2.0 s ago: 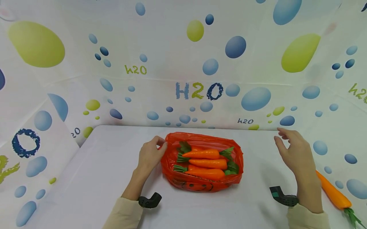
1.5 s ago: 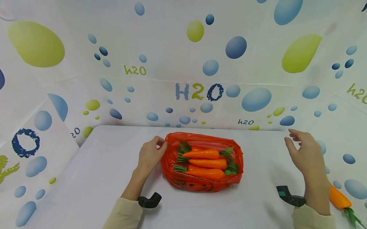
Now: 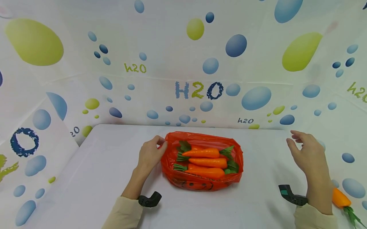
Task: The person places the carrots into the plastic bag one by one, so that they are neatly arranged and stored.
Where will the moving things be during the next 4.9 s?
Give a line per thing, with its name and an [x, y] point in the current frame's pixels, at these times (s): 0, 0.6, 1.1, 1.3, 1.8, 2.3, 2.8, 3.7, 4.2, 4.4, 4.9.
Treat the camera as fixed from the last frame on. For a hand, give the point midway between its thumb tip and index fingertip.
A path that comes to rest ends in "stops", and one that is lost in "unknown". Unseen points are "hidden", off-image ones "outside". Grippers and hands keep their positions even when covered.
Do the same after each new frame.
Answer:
orange carrot with green leaves: [337, 195] [337, 195] [337, 195] [337, 195] [337, 195] [337, 195] [333, 189] [329, 188] [322, 182] [319, 177] [311, 164]
right hand: [285, 136] [280, 138] [280, 137] [282, 138] [295, 142] [309, 154] [310, 167] [309, 177] [305, 169] [304, 164] [301, 152]

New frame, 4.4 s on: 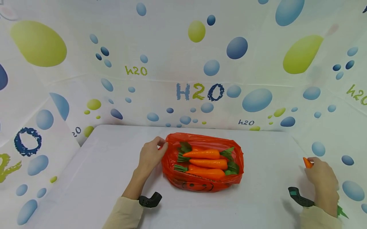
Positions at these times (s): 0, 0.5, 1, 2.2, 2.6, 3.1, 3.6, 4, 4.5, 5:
orange carrot with green leaves: [318, 178] [309, 165] [302, 160] [290, 149] [284, 147] [273, 142] [245, 135] [227, 156] [226, 155] [224, 152]
right hand: [305, 166] [301, 153] [296, 143] [284, 134] [282, 132] [276, 130] [253, 134] [227, 147] [222, 153] [222, 153]

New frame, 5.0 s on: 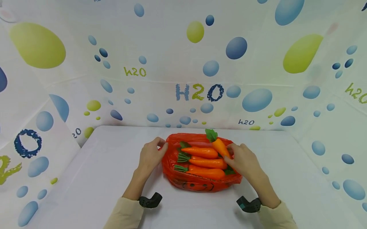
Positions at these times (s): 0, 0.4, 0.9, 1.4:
orange carrot with green leaves: [224, 152] [221, 149] [209, 157] [203, 163]
right hand: [222, 153] [219, 152] [206, 159] [199, 165]

